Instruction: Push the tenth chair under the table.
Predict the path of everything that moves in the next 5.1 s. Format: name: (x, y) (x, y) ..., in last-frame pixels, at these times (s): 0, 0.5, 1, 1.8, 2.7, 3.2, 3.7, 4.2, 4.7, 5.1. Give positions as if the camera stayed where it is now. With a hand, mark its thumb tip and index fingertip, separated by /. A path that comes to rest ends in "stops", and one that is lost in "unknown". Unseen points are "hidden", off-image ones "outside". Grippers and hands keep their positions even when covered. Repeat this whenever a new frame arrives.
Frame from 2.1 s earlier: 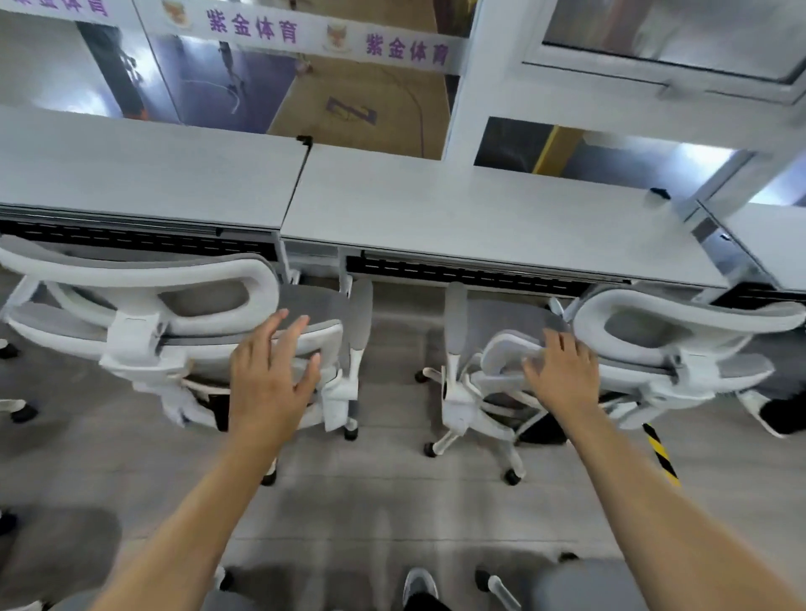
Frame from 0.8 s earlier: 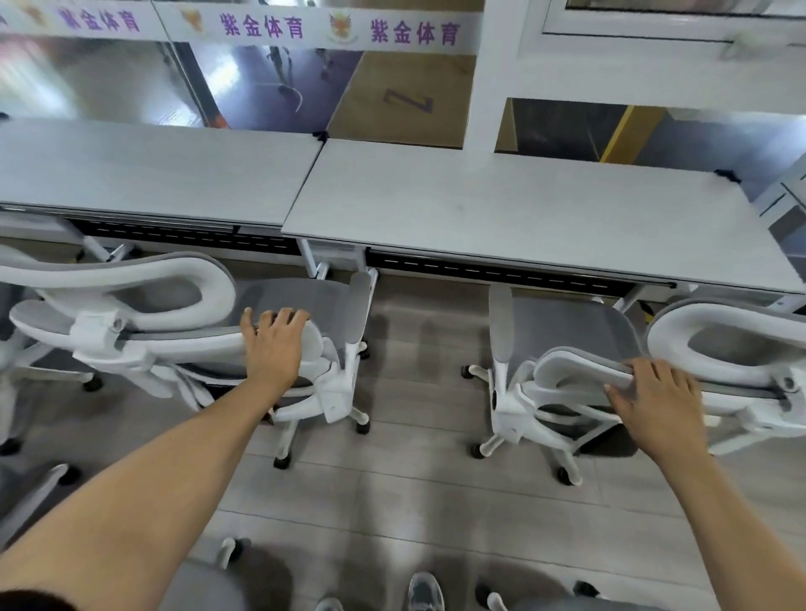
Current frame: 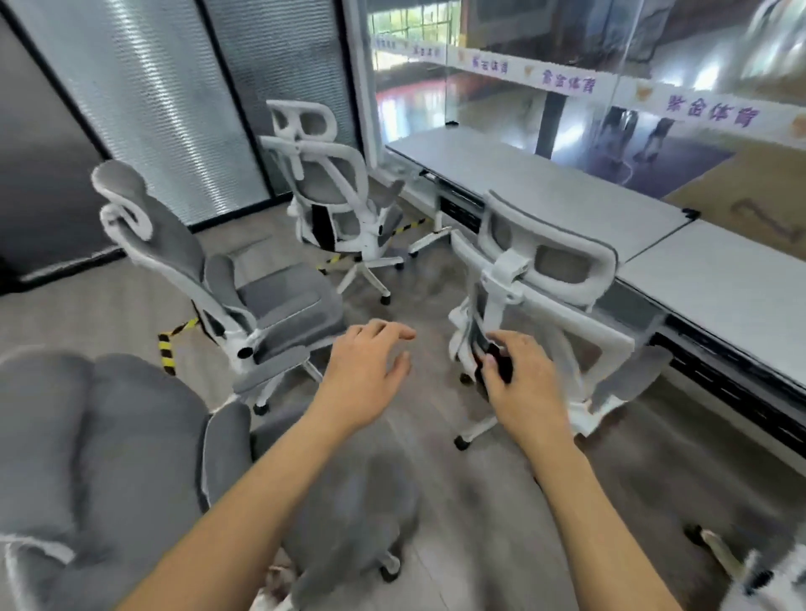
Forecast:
white and grey office chair: (334, 202) (334, 202) (334, 202) (334, 202) (321, 191) (337, 202) (342, 208) (363, 215) stops
left hand: (392, 354)/(398, 338) outside outside (30, 145)/(41, 143) (237, 124)/(248, 120) (263, 138)/(272, 142) (275, 135)/(285, 141) (302, 139)/(312, 144) (310, 143)/(320, 146) (274, 143)/(283, 139)
right hand: (475, 360)/(474, 338) (55, 402)/(55, 380) outside (65, 130)/(71, 125) (266, 129)/(278, 125) (302, 149)/(313, 139) (300, 153)/(308, 149) (318, 158)/(331, 158) (328, 160)/(341, 160) (289, 153)/(302, 150)

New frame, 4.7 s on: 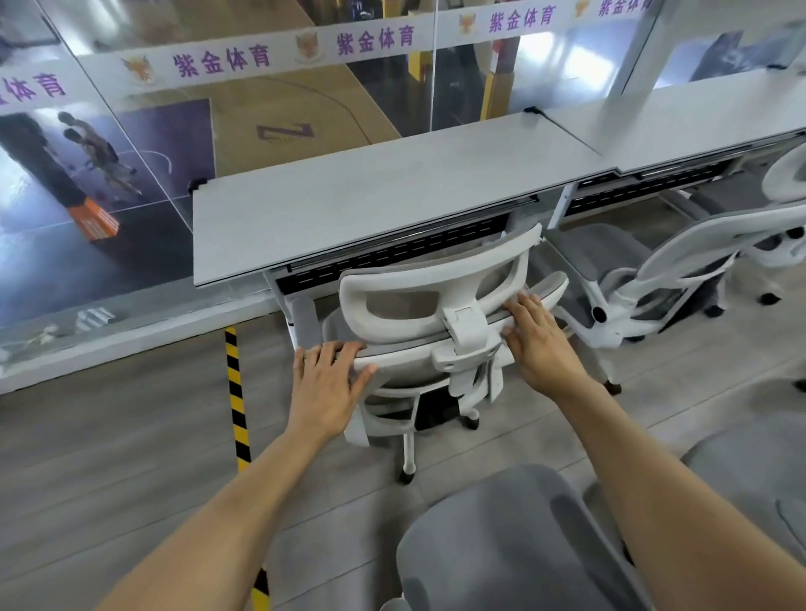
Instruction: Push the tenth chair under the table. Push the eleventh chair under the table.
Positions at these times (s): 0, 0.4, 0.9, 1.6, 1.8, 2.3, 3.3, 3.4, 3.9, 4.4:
white and grey office chair: (422, 353) (406, 349) stops
white and grey office chair: (510, 548) (510, 548) (510, 548) outside outside outside (358, 572) stops
white and grey office chair: (753, 485) (753, 485) (753, 485) (753, 485) (753, 485) (753, 485) (753, 485) (753, 485) outside outside
left hand: (370, 366)/(361, 352) (384, 463)/(387, 425) outside outside outside outside unknown
right hand: (508, 328)/(512, 305) (549, 395)/(541, 359) outside outside outside outside outside outside outside outside

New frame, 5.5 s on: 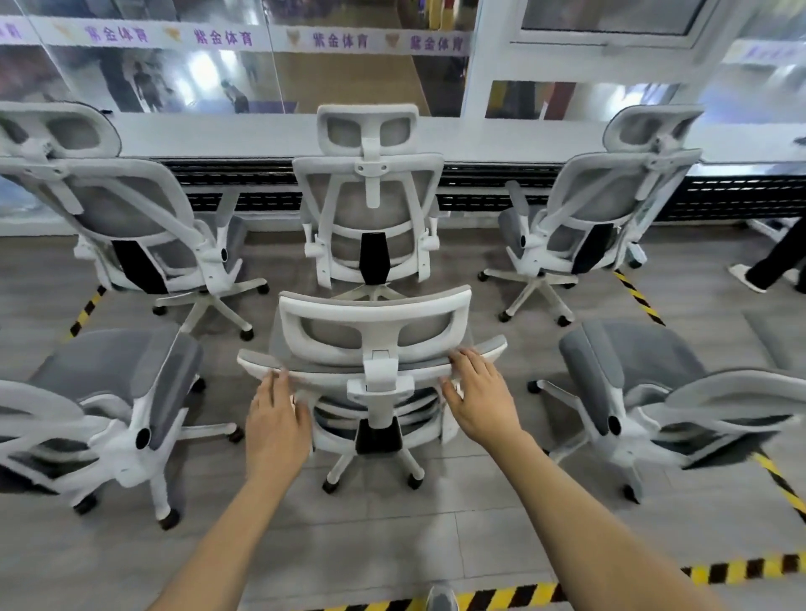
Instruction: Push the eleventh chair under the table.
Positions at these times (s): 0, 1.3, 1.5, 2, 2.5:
white and grey office chair: (375, 391) (443, 390) stops
white and grey office chair: (674, 403) (760, 404) (741, 398) (716, 392) (691, 353)
left hand: (301, 407)/(290, 384) outside outside outside/(801, 352) outside/(756, 300)
right hand: (449, 378)/(454, 357) outside outside outside outside

